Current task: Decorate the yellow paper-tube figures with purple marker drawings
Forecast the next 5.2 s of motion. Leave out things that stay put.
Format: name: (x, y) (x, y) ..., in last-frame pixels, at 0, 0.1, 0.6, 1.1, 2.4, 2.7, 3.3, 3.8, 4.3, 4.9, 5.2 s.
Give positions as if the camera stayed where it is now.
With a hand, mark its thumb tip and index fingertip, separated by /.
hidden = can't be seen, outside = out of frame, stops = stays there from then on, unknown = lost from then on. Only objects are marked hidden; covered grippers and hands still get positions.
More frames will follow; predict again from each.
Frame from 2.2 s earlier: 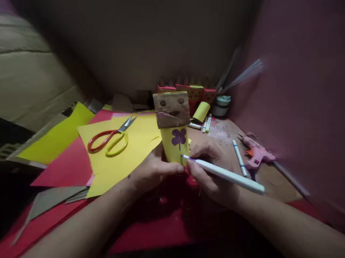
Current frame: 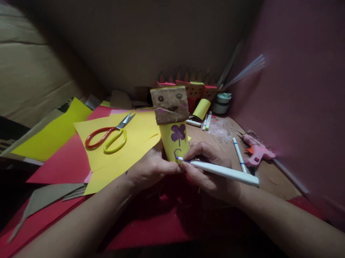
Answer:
white marker with purple tip: (218, 170) (218, 170) (220, 168) (228, 164) (223, 164) (225, 164) (227, 164) (229, 166) (230, 170) (229, 172) (227, 173)
right hand: (184, 164)/(188, 165) (186, 163)/(188, 164) (188, 162)/(191, 165) (191, 154)/(198, 155) (190, 152)/(195, 154) (191, 150)/(197, 152) (192, 151)/(197, 155) (190, 156)/(198, 159) (190, 159)/(198, 161) (190, 161)/(197, 163) (188, 161)/(195, 165)

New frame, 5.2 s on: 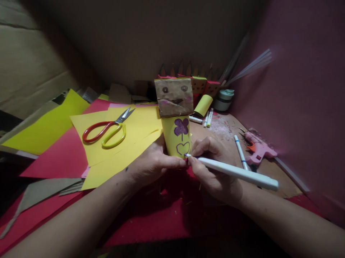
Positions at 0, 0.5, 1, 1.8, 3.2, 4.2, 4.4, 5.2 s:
white marker with purple tip: (231, 170) (228, 172) (235, 169) (230, 170) (235, 166) (236, 164) (234, 161) (234, 158)
right hand: (190, 158)/(198, 161) (187, 162)/(194, 162) (192, 157)/(200, 160) (190, 159)/(197, 160) (191, 157)/(199, 160) (194, 154)/(201, 157) (193, 153)/(201, 156) (194, 149)/(200, 152)

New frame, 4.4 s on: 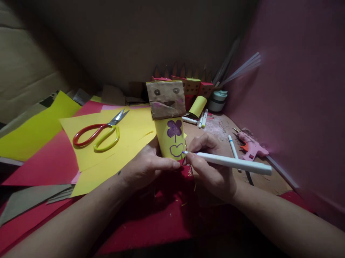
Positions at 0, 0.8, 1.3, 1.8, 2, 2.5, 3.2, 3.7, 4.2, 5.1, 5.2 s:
right hand: (187, 155)/(195, 157) (187, 150)/(194, 153) (188, 148)/(195, 152) (186, 155)/(194, 156) (186, 154)/(193, 157) (188, 148)/(195, 151) (188, 148)/(195, 153) (187, 149)/(193, 151) (184, 152)/(190, 154) (185, 150)/(192, 153) (186, 149)/(193, 153)

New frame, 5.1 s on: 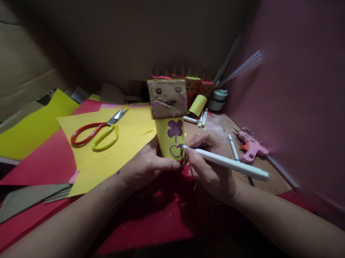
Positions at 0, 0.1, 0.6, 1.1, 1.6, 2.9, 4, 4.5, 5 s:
white marker with purple tip: (225, 161) (225, 161) (226, 161) (225, 163) (224, 164) (223, 167) (221, 165) (222, 164) (219, 166)
right hand: (185, 149)/(192, 152) (186, 149)/(193, 152) (188, 149)/(194, 151) (186, 153)/(193, 156) (185, 156)/(192, 158) (185, 160)/(191, 160) (183, 158)/(189, 159) (183, 156)/(190, 158) (181, 158)/(188, 158)

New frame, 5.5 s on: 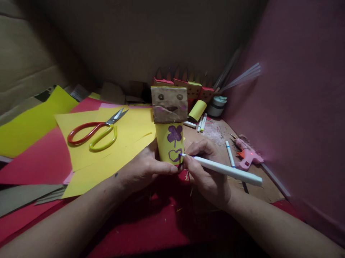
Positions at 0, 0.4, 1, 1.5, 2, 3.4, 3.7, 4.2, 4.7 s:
right hand: (184, 157)/(191, 159) (185, 155)/(192, 156) (183, 157)/(191, 160) (183, 157)/(190, 158) (182, 157)/(188, 158) (184, 157)/(190, 160) (182, 161)/(188, 163) (182, 158)/(189, 161) (181, 163)/(188, 165)

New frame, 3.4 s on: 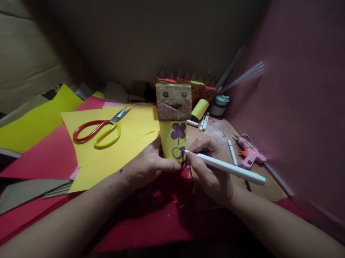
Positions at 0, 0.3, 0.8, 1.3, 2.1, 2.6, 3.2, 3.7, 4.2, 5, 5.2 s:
white marker with purple tip: (224, 166) (223, 168) (222, 168) (221, 169) (222, 167) (221, 169) (223, 168) (222, 168) (221, 169) (220, 170) (218, 172)
right hand: (187, 154)/(193, 157) (185, 158)/(191, 160) (185, 155)/(192, 158) (184, 160)/(191, 162) (185, 156)/(191, 158) (184, 160)/(191, 162) (185, 156)/(191, 159) (185, 156)/(191, 158) (183, 159)/(190, 160) (183, 162)/(190, 164) (182, 164)/(188, 164)

